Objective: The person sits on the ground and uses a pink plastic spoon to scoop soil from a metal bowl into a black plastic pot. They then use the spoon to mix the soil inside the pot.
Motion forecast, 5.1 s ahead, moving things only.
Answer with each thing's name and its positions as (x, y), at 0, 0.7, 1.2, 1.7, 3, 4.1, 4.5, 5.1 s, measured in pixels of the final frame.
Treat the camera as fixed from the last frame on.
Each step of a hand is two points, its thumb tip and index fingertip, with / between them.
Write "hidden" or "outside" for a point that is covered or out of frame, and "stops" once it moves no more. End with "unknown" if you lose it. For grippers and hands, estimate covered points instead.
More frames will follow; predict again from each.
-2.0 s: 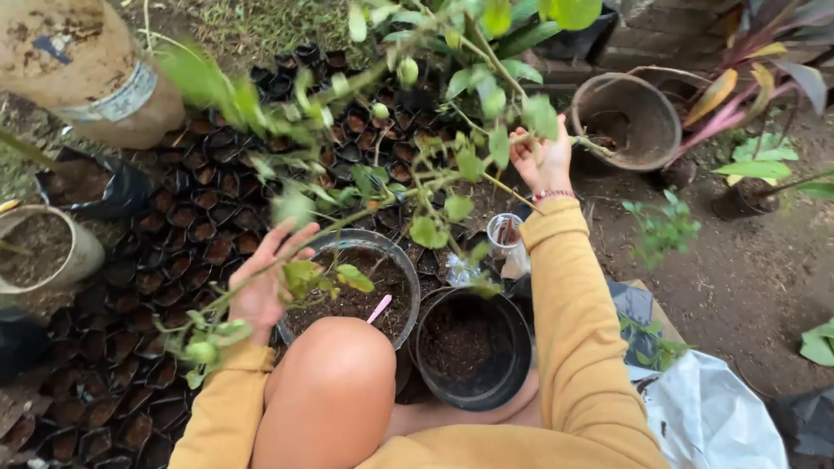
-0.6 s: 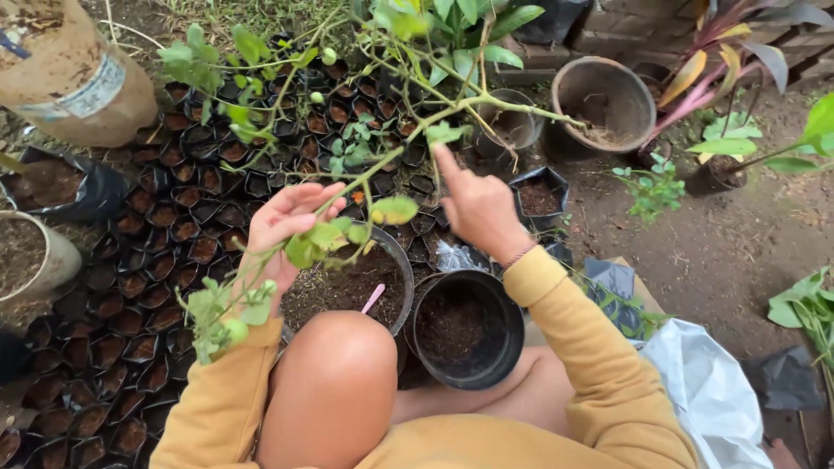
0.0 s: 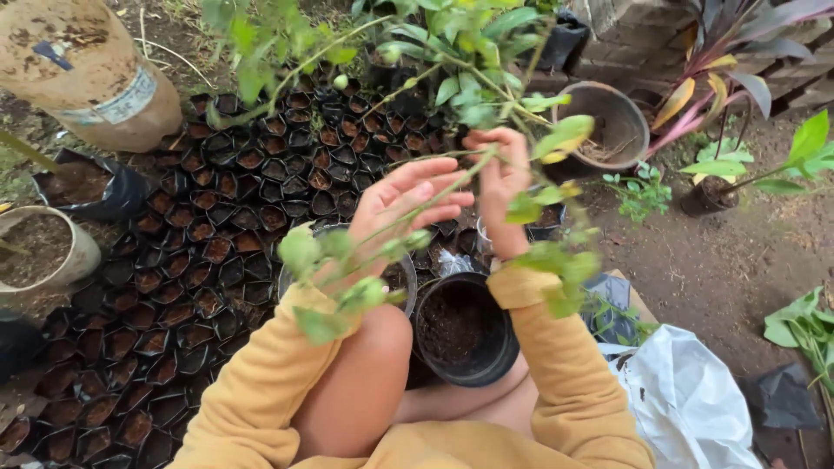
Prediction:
uprooted leafy tomato plant: (476, 117) (715, 55) (769, 169) (822, 281) (691, 319) stops
pink plastic spoon: (381, 296) (381, 296) (381, 296) (381, 296) (381, 296) (374, 303) (375, 315) (385, 314)
left hand: (435, 189)/(455, 167) (433, 184)/(443, 163) (511, 156)/(504, 129) (623, 306)/(625, 283) (376, 256)/(381, 249) (382, 271)/(381, 264) (395, 272)/(388, 269) (389, 261)/(388, 262)
right hand: (485, 146)/(487, 136) (804, 57)/(808, 36) unknown

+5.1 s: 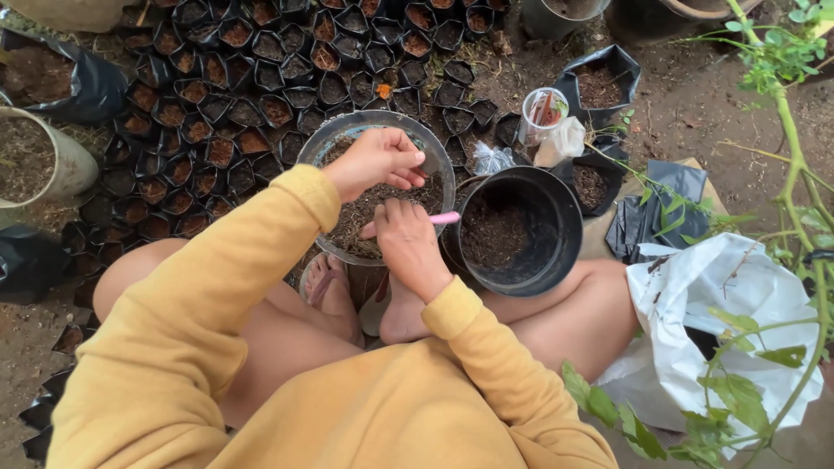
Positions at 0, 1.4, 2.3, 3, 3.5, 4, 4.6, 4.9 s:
pink plastic spoon: (420, 221) (565, 215) (592, 219) (602, 203) (655, 191) (665, 181) (644, 187) (637, 183)
flat dark stone shard: hidden (529, 203) (538, 210) (509, 176) (510, 129) hidden hidden hidden
left hand: (422, 157)/(419, 159) (531, 211)/(532, 201) (536, 209)/(542, 193) (524, 160)/(521, 161) (513, 122)/(509, 115) (500, 67)/(507, 67) (514, 107)/(527, 116) (516, 104)/(521, 96)
right hand: (376, 223)/(380, 216) (550, 201)/(538, 219) (565, 201)/(558, 200) (595, 187)/(583, 188) (648, 186)/(643, 180) (659, 186)/(654, 181) (646, 194)/(637, 185) (641, 192)/(630, 183)

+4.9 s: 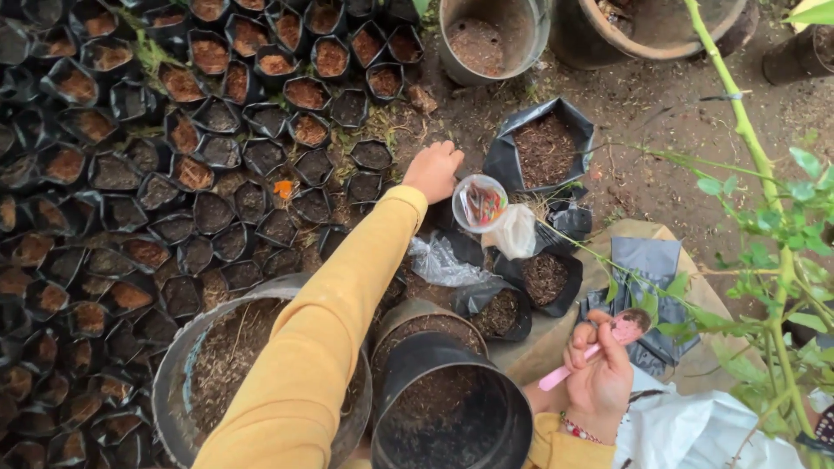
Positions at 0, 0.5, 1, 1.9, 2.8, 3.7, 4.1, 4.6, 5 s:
pink plastic spoon: (597, 348) (592, 350) (590, 349) (587, 350) (585, 349) (586, 348) (586, 350) (580, 348) (588, 346)
small grey plastic pot: (491, 35) (491, 35) (491, 35) (491, 35) (491, 35) (491, 35) (491, 26) (461, 98) (456, 126)
clear plastic cup with seed packets: (480, 205) (485, 183) (490, 171) (486, 198) stops
reddish-brown rock chunk: (421, 99) (421, 99) (421, 99) (421, 99) (449, 118) stops
left hand: (451, 178)/(455, 169) (451, 174)/(465, 166) (468, 144)/(458, 142) (493, 90)/(485, 97) (441, 112)/(441, 110) (469, 134)/(466, 121) (489, 104)/(479, 87) (442, 177)/(441, 167) (395, 340)/(387, 310)
right hand: (605, 328)/(591, 318) (598, 329)/(584, 320) (596, 327)/(582, 317) (594, 326)/(580, 318) (592, 326)/(576, 318) (592, 325)/(575, 318) (592, 326)/(575, 318) (588, 323)/(572, 309) (598, 321)/(589, 312)

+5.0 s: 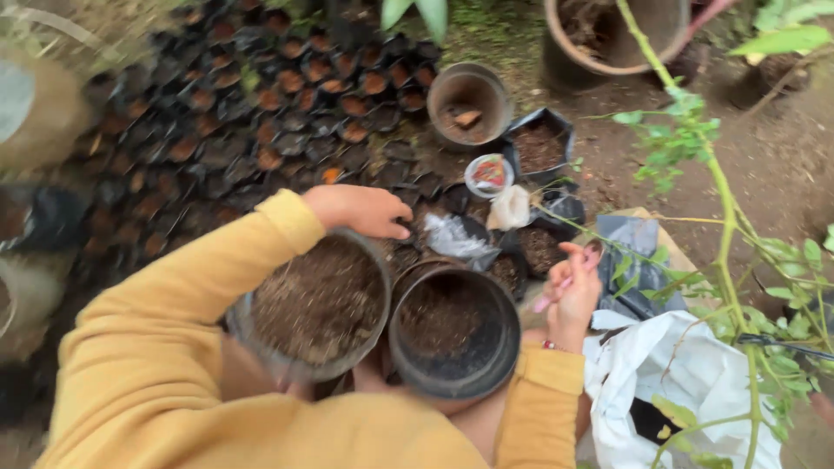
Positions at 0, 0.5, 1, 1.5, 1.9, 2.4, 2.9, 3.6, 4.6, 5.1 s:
pink plastic spoon: (568, 278) (460, 283) (317, 348) (310, 359) (312, 363) (314, 376) (314, 384) (324, 363) (341, 277) (341, 276)
wide grey bowl of soil: (313, 302) (322, 277) (335, 271) (329, 274) (313, 284) (309, 287) (304, 290) (306, 293) (314, 279) (315, 278)
left hand: (409, 232)/(405, 222) (258, 246)/(252, 244) (286, 272)/(295, 259) (291, 260)/(290, 262) (295, 259)/(322, 249) (342, 254)/(360, 251) (384, 271)/(388, 263) (308, 231)/(309, 213) (257, 245)/(249, 253) (263, 243)/(256, 243)
right hand: (575, 255)/(569, 249) (461, 308)/(454, 272) (322, 360)/(321, 346) (313, 372)/(311, 355) (314, 376)/(312, 357) (313, 388)/(312, 370) (314, 396)/(313, 378) (334, 377)/(327, 364) (338, 291)/(346, 290) (338, 281)/(340, 283)

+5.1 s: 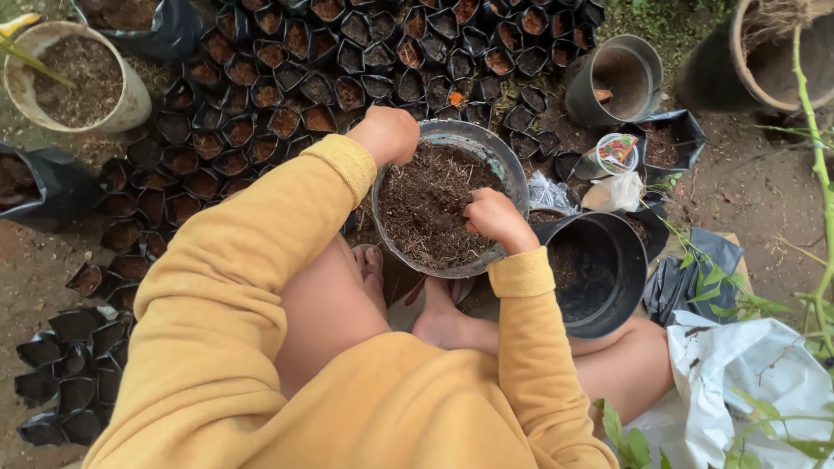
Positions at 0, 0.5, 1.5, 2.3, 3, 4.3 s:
pink plastic spoon: (472, 205) (576, 227) (486, 223) (446, 223) (481, 228) (557, 263)
left hand: (404, 149)/(394, 147) (403, 153)/(392, 140) (345, 132)/(342, 125) (372, 191)/(358, 171) (393, 170)/(387, 145) (391, 177)/(385, 145)
right hand: (470, 208)/(465, 212) (577, 234)/(576, 241) (510, 253)/(486, 222) (448, 235)/(446, 237) (485, 229)/(481, 240) (577, 278)/(563, 279)

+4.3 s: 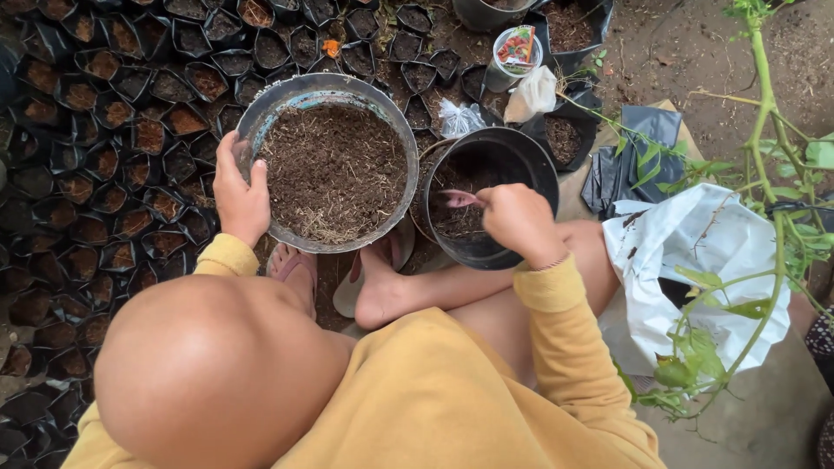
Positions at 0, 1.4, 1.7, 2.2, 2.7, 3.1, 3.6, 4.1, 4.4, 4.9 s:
pink plastic spoon: (469, 198) (484, 176) (505, 160) (537, 170) (541, 177) (544, 179) (532, 176) (471, 194) (506, 177) (349, 130)
clump of soil and roots: hidden (464, 200) (472, 186) (489, 186) (496, 181) hidden hidden hidden hidden hidden
left hand: (260, 163)/(235, 131) (265, 166)/(236, 132) (263, 165)/(232, 131) (449, 177)/(459, 153) (497, 201)/(502, 189) (518, 197)/(510, 190) (483, 162)/(493, 169) (292, 59)/(297, 64) (258, 140)/(239, 116) (240, 133)/(251, 132)
right hand: (491, 208)/(481, 213) (485, 201)/(484, 200) (497, 184)/(494, 182) (509, 190)/(511, 185) (509, 188)/(511, 185) (512, 190)/(517, 187) (529, 192)/(517, 181) (484, 208)/(466, 194) (509, 187)/(516, 186) (337, 129)/(340, 131)

